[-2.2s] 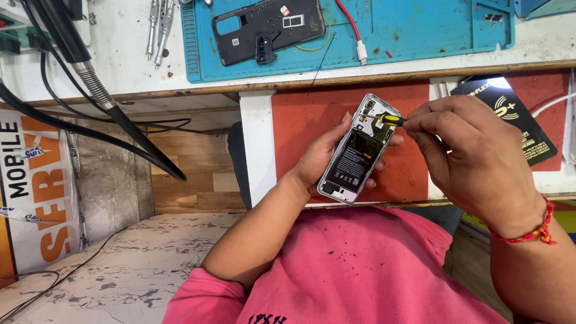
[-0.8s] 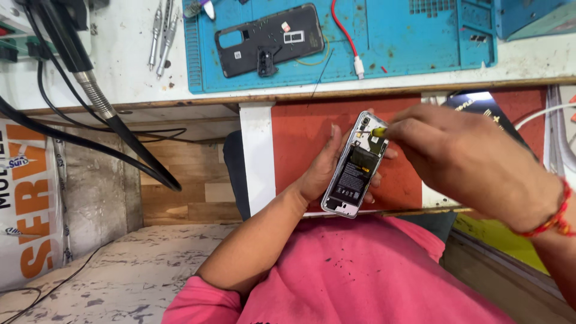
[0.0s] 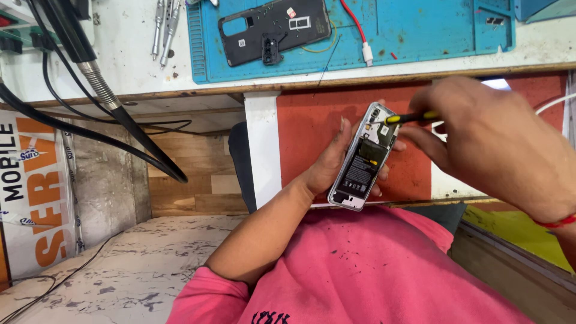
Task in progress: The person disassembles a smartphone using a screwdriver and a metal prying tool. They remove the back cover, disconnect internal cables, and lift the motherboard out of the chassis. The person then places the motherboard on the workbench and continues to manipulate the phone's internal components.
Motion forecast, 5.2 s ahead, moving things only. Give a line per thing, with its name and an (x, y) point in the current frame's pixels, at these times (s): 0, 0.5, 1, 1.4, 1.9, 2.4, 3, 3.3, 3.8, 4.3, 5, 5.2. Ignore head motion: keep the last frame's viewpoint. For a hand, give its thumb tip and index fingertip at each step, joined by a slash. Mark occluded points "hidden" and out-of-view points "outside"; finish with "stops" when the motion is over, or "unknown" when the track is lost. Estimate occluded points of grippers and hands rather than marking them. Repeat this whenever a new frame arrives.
opened smartphone with black battery: (364, 157) (365, 156) (366, 153) (365, 152) (366, 155) (367, 155) (365, 161) (364, 163) (362, 159) (362, 152) (346, 135) (357, 127)
yellow and black screwdriver: (407, 118) (401, 119) (410, 113) (412, 113) (402, 119) (436, 70) (393, 72) (373, 67) (367, 60) (398, 87) (433, 118) (458, 124)
silver phone midframe: (364, 157) (365, 156) (366, 153) (365, 152) (366, 155) (367, 155) (364, 159) (364, 161) (362, 157) (362, 152) (346, 135) (357, 127)
left hand: (340, 119)/(392, 121) (341, 117)/(394, 123) (338, 110)/(396, 120) (336, 109)/(394, 120) (349, 115)/(395, 123) (348, 114)/(399, 124) (344, 133)/(396, 120) (346, 148)/(389, 116) (335, 127)/(393, 127) (327, 117)/(386, 111) (315, 112)/(354, 89) (338, 120)/(350, 84)
right hand: (410, 135)/(418, 117) (410, 131)/(421, 113) (413, 128)/(422, 105) (412, 133)/(421, 103) (409, 124)/(415, 109) (427, 115)/(425, 96) (379, 128)/(383, 99) (383, 129)/(372, 97) (376, 109)/(366, 89) (311, 19)/(323, 16) (450, 136)/(447, 118) (392, 183)/(402, 147)

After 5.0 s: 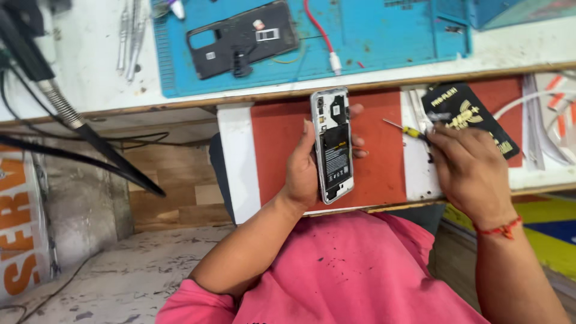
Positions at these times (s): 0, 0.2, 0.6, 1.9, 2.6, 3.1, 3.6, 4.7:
opened smartphone with black battery: (333, 146) (345, 139) (365, 139) (402, 144) (410, 142) (410, 143) (413, 134) (363, 149)
yellow and black screwdriver: (420, 136) (443, 145) (443, 145) hidden hidden hidden hidden (448, 145)
silver phone midframe: (333, 146) (345, 139) (365, 139) hidden hidden hidden hidden (363, 149)
left hand: (304, 121)/(344, 100) (325, 131)/(341, 95) (369, 153)/(349, 93) (406, 183)/(399, 106) (414, 178)/(415, 107) (408, 179)/(418, 111) (400, 176)/(431, 109) (342, 126)/(387, 124)
right hand: (435, 154)/(434, 137) (376, 198)/(387, 162) (376, 199)/(379, 176) (418, 153)/(434, 111) (438, 135)/(445, 121) (449, 132)/(445, 125) (453, 123)/(447, 119) (446, 156)/(459, 149)

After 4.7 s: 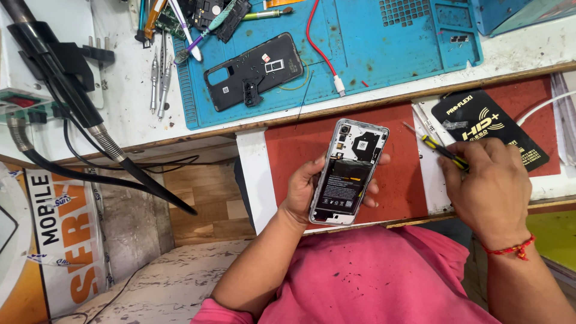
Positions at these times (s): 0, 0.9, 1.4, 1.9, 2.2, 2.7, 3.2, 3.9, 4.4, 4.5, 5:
opened smartphone with black battery: (348, 172) (357, 191) (339, 170) (340, 159) (352, 145) (353, 135) (345, 133) (328, 165) (326, 172) (327, 172) (330, 178)
yellow and black screwdriver: (441, 149) hidden hidden (423, 166) stops
silver phone midframe: (348, 172) (357, 191) (339, 170) (342, 158) (357, 141) (368, 130) (363, 130) (331, 165) (331, 172) (332, 172) (338, 178)
left hand: (322, 155)/(368, 144) (329, 154)/(373, 162) (337, 202)/(297, 131) (351, 178)/(298, 123) (377, 165)/(324, 113) (378, 148)/(332, 90) (367, 142)/(325, 91) (335, 194)/(296, 126) (326, 206)/(295, 133) (325, 206)/(296, 133) (328, 207)/(307, 151)
right hand: (442, 160)/(454, 152) (395, 187)/(370, 146) (371, 201)/(369, 138) (390, 190)/(374, 165) (392, 181)/(381, 164) (386, 169)/(382, 156) (379, 173)/(369, 151) (359, 207)/(345, 148) (354, 199)/(346, 148) (355, 197)/(346, 146) (362, 196)/(354, 145)

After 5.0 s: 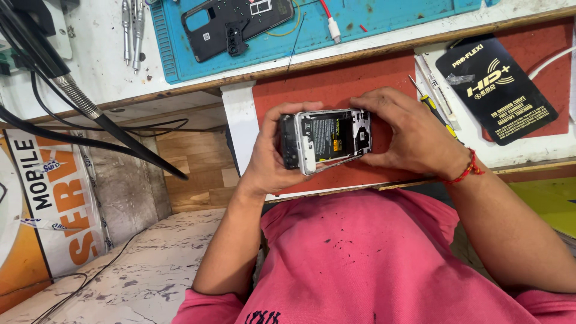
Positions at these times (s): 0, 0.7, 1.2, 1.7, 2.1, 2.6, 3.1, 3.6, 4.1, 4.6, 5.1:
opened smartphone with black battery: (325, 139) (322, 137) (333, 151) (341, 147) (338, 116) (346, 127) (348, 128) (362, 122) (370, 117) (372, 117) (372, 128)
silver phone midframe: (333, 140) (322, 137) (335, 151) (341, 147) (339, 116) (353, 123) (353, 124) (382, 99) (390, 90) (390, 93) (395, 104)
left hand: (322, 170)/(299, 108) (299, 169)/(273, 90) (251, 152)/(315, 118) (304, 151)/(356, 126) (320, 137)/(328, 83) (348, 147)/(333, 88) (354, 151)/(340, 95) (381, 153)/(345, 89) (391, 145)/(351, 87) (388, 148)/(352, 85) (387, 155)/(357, 92)
right hand: (359, 158)/(351, 102) (363, 175)/(373, 97) (386, 171)/(372, 105) (391, 129)/(382, 66) (331, 180)/(359, 121) (365, 185)/(367, 123) (376, 178)/(373, 115) (417, 121)/(405, 103) (405, 121)/(415, 111) (423, 122)/(420, 106) (409, 129)/(391, 72)

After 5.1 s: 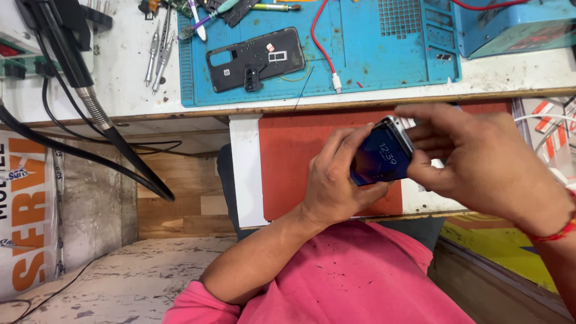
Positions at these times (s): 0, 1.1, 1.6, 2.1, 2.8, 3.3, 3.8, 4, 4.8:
opened smartphone with black battery: (380, 155) (300, 161) (298, 165) (303, 163) (311, 167) (314, 165) (317, 169) (316, 168) (339, 170)
silver phone midframe: (401, 137) (414, 109) (308, 52) (315, 58) stops
left hand: (388, 180)/(370, 125) (269, 144)/(312, 128) (258, 151)/(306, 135) (264, 153)/(311, 141) (274, 168)/(324, 150) (274, 165)/(327, 149) (283, 174)/(330, 155) (286, 174)/(330, 155) (301, 146)/(352, 137)
right hand: (410, 158)/(399, 112) (464, 105)/(448, 57) (306, 87)/(352, 41) (325, 149)/(328, 136) (326, 156)/(332, 147) (333, 155)/(332, 148) (336, 158)/(332, 151) (336, 158)/(336, 151) (383, 195)/(386, 178)

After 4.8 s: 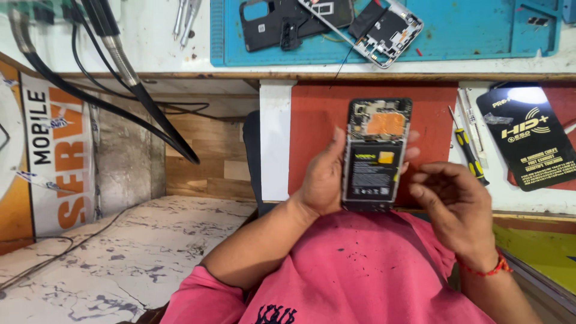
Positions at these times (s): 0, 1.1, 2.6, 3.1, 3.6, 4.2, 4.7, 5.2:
opened smartphone with black battery: (375, 156) (394, 162) (390, 157) (398, 171) (394, 174) (379, 158) (386, 173) (382, 177)
left hand: (337, 124)/(395, 120) (411, 190)/(393, 126) (392, 167)/(407, 129) (399, 185)/(414, 148) (395, 188)/(410, 152) (373, 160)/(390, 133) (380, 173)/(398, 143) (377, 175)/(394, 147)
right hand: (419, 188)/(425, 170) (411, 180)/(395, 169) (411, 183)/(418, 170) (411, 168)/(413, 158) (406, 169)/(412, 165) (483, 152)/(491, 149) (473, 134)/(481, 133) (458, 129)/(479, 120)

